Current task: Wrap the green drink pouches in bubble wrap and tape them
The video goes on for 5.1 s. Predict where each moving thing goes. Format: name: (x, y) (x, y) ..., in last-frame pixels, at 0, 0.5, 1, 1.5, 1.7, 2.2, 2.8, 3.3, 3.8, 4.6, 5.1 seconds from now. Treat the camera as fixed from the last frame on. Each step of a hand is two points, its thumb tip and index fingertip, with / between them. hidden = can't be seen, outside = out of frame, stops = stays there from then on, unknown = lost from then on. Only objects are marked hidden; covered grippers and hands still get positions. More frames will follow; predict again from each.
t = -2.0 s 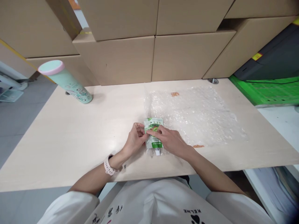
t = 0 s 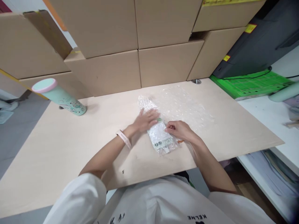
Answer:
green drink pouch: (160, 136) (155, 135) (153, 134) (168, 124) (168, 124) (170, 126) (181, 120) (189, 120) (188, 128) stops
clear bubble wrap sheet: (177, 118) (173, 119) (169, 119) (173, 113) (173, 112) (173, 113) (183, 111) (183, 109) (182, 117) (180, 121) (180, 119)
left hand: (157, 121)/(161, 114) (144, 124)/(138, 117) (152, 134)/(139, 119) (187, 135)/(178, 117) (189, 133)/(179, 120) (173, 132)/(179, 125) (187, 135)/(180, 121) (199, 136)/(199, 122) (199, 138)/(198, 134) (170, 91)/(166, 92) (184, 111)/(184, 105)
right hand: (166, 129)/(168, 131) (162, 129)/(164, 132) (158, 128)/(161, 130) (169, 131)/(168, 130) (182, 126)/(180, 127) (181, 135)/(177, 131) (185, 136)/(183, 126) (198, 128)/(198, 128) (199, 135)/(193, 129) (192, 134)/(188, 133) (192, 133)/(194, 126)

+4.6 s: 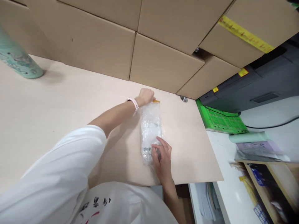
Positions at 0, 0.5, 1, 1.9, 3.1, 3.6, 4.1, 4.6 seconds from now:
green drink pouch: (151, 141) (153, 141) (151, 141) (138, 128) (140, 126) (132, 135) (133, 133) (135, 133)
clear bubble wrap sheet: (151, 131) (151, 129) (150, 130) (139, 127) (142, 125) (144, 118) (147, 119) (160, 126)
left hand: (156, 97)/(152, 97) (158, 124)/(162, 116) (138, 129)/(153, 119) (141, 120)/(134, 102) (132, 122)/(133, 109) (122, 114)/(123, 103) (153, 152)/(145, 144) (125, 124)/(123, 125)
right hand: (155, 150)/(152, 147) (155, 148)/(161, 142) (152, 147)/(155, 136) (140, 126)/(152, 110) (151, 126)/(149, 113) (143, 132)/(152, 114) (159, 129)/(156, 120) (175, 126)/(173, 121)

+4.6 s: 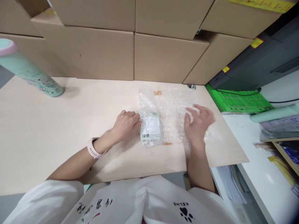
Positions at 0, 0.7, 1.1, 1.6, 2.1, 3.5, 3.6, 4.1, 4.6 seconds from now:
green drink pouch: (150, 127) (133, 129) (133, 129) (142, 131) (145, 129) (145, 131) (145, 132) (142, 132) (148, 133)
clear bubble wrap sheet: (173, 117) (176, 120) (176, 120) (176, 120) (176, 120) (167, 125) (166, 124) (167, 124) (170, 124)
left hand: (140, 121)/(137, 122) (120, 115)/(117, 107) (127, 127)/(126, 115) (129, 130)/(129, 117) (128, 130)/(130, 118) (154, 130)/(153, 133) (155, 132)/(154, 134) (156, 143)/(158, 143) (142, 130)/(140, 117)
right hand: (187, 115)/(185, 110) (147, 130)/(143, 124) (156, 124)/(156, 125) (144, 125)/(149, 123) (149, 124)/(154, 124) (157, 134)/(154, 135) (159, 131)/(154, 131) (154, 126)/(149, 124) (155, 125)/(150, 125)

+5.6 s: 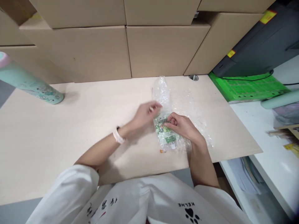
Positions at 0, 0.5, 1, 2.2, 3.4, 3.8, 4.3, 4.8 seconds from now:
green drink pouch: (166, 131) (165, 129) (163, 126) (168, 124) (166, 124) (162, 128) (163, 119) (158, 117)
clear bubble wrap sheet: (178, 118) (178, 118) (174, 119) (164, 116) (163, 110) (161, 120) (163, 120) (158, 119)
left hand: (160, 107)/(163, 108) (168, 74)/(165, 87) (163, 87)/(156, 86) (173, 133)/(176, 120) (151, 127)/(170, 119) (154, 118)/(162, 100) (165, 116)/(161, 104) (157, 114)/(157, 97)
right hand: (166, 124)/(169, 124) (165, 124)/(169, 125) (165, 122)/(168, 124) (171, 122)/(171, 125) (169, 117)/(173, 111) (169, 124)/(169, 115) (170, 111)/(176, 109) (158, 117)/(160, 101)

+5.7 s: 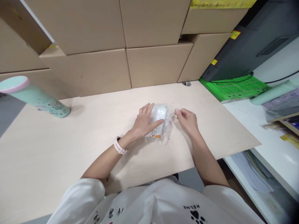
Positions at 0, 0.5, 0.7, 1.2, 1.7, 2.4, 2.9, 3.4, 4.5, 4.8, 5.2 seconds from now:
green drink pouch: (159, 121) (155, 119) (157, 120) (160, 117) (163, 121) (151, 126) (149, 126) (150, 126) (135, 132) (136, 133) (138, 133)
clear bubble wrap sheet: (160, 123) (168, 122) (168, 114) (169, 109) (165, 111) (166, 114) (168, 114) (161, 116) stops
left hand: (163, 121)/(155, 105) (150, 120)/(148, 106) (149, 125)/(151, 109) (150, 121)/(155, 116) (151, 118)/(152, 117) (134, 105)/(134, 100) (139, 103)/(137, 93) (136, 123)/(136, 120) (117, 126)/(113, 118) (118, 126)/(113, 118) (119, 126)/(116, 119)
right hand: (175, 110)/(175, 117) (177, 112)/(176, 111) (184, 110)/(183, 109) (172, 114)/(173, 118) (172, 113)/(170, 116) (161, 123)/(157, 122) (148, 143)/(143, 140) (153, 127)/(152, 124) (140, 136)/(139, 134) (142, 136)/(139, 135) (143, 137)/(141, 128)

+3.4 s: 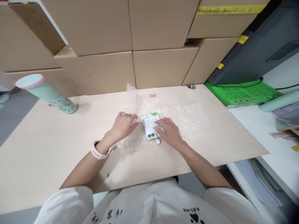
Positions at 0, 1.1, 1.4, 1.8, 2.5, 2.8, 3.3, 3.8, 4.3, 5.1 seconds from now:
green drink pouch: (152, 126) (137, 131) (138, 133) (139, 132) (138, 133) (140, 132) (139, 130) (149, 129) (160, 125) (161, 130)
clear bubble wrap sheet: (164, 117) (163, 118) (163, 119) (164, 119) (167, 118) (168, 118) (167, 117) (170, 119) (173, 114) (182, 123)
left hand: (138, 123)/(138, 119) (119, 124)/(117, 117) (121, 124)/(117, 116) (121, 124)/(119, 117) (138, 137)/(140, 126) (129, 128)/(137, 122) (127, 127)/(136, 122) (139, 120)/(143, 116) (159, 114)/(156, 110) (169, 135)/(167, 119)
right hand: (155, 127)/(154, 124) (141, 135)/(140, 133) (143, 136)/(141, 134) (144, 137)/(143, 128) (139, 141)/(138, 139) (133, 158)/(134, 148) (140, 143)/(137, 148) (157, 130)/(158, 132) (175, 132)/(175, 132) (169, 140)/(169, 137)

